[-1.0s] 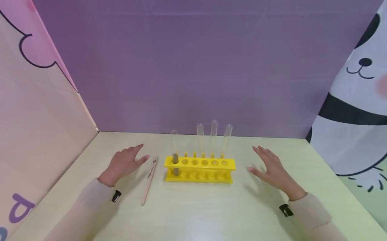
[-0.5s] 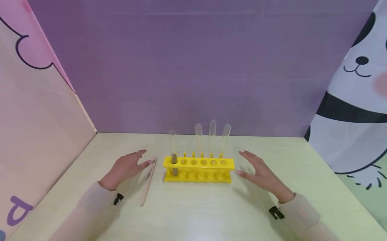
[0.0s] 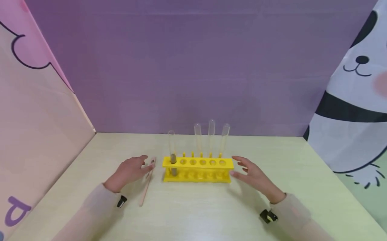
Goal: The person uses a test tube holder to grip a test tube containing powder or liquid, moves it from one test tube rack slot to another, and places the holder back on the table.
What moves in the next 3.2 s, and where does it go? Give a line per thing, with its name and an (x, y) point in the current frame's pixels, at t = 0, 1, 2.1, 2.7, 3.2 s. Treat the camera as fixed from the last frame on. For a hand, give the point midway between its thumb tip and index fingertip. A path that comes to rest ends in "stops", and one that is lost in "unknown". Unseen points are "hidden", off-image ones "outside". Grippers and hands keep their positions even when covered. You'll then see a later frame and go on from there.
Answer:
wooden test tube holder: (148, 181) (149, 180) (149, 169) (138, 146) (135, 148)
left hand: (152, 163) (152, 175) (149, 172) (141, 148) (140, 150)
right hand: (233, 164) (228, 169) (227, 169) (227, 169) (228, 177)

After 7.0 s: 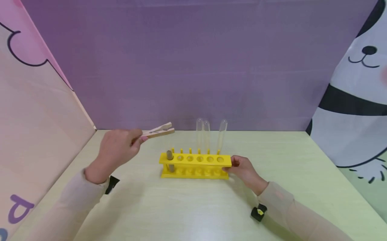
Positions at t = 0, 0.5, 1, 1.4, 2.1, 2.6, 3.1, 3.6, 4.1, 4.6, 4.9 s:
wooden test tube holder: (145, 135) (147, 138) (148, 142) (149, 145) (149, 150) (150, 152) (151, 155) stops
left hand: (141, 142) (144, 144) (145, 147) (147, 151) (149, 155) (150, 157) (151, 160) stops

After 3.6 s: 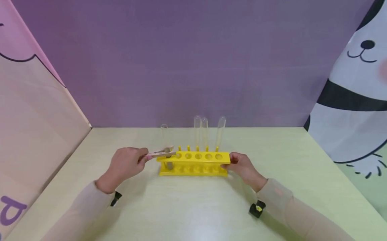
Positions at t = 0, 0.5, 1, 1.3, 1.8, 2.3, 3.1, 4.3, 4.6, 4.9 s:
wooden test tube holder: (149, 155) (149, 156) (149, 155) (149, 154) (149, 149) (147, 145) (142, 140) (150, 139) (151, 139) (153, 140)
glass test tube with gray powder: (167, 147) (167, 147) (167, 147) (167, 145) (168, 142) (167, 137) (162, 131) (168, 128) (170, 129) (172, 131)
left hand: (149, 159) (149, 161) (149, 160) (149, 158) (149, 154) (147, 149) (142, 144) (149, 143) (151, 143) (153, 145)

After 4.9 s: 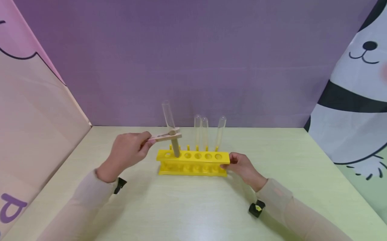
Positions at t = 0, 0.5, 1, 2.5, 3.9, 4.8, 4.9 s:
wooden test tube holder: (152, 139) (155, 143) (156, 146) (159, 152) stops
glass test tube with gray powder: (172, 130) (174, 134) (175, 138) (177, 144) (177, 147) stops
left hand: (152, 144) (155, 147) (157, 150) (159, 155) stops

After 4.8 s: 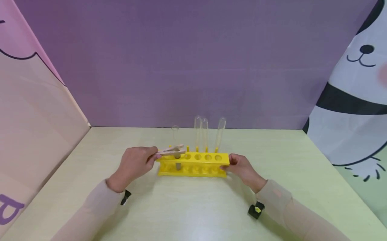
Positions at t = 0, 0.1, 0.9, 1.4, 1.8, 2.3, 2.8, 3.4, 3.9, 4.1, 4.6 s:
wooden test tube holder: (160, 153) (159, 153) (157, 147) (156, 143) (156, 142) (155, 140) (154, 137) (154, 133) (153, 131) (152, 130) (149, 131)
left hand: (158, 158) (157, 158) (156, 151) (155, 148) (154, 147) (154, 145) (153, 142) (152, 139) (152, 136) (151, 135) (148, 135)

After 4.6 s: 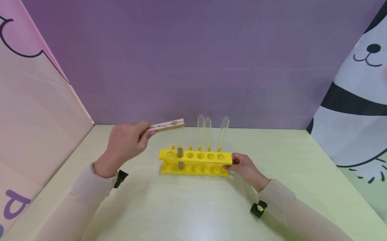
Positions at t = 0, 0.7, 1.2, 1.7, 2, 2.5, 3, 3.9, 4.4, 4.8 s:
wooden test tube holder: (152, 129) (149, 130) (145, 130) (141, 130) (140, 130) (140, 136) (143, 143) (145, 151) (146, 155) (145, 158)
left hand: (151, 133) (147, 135) (146, 134) (145, 133) (144, 131) (144, 137) (146, 144) (147, 152) (149, 156) (149, 159)

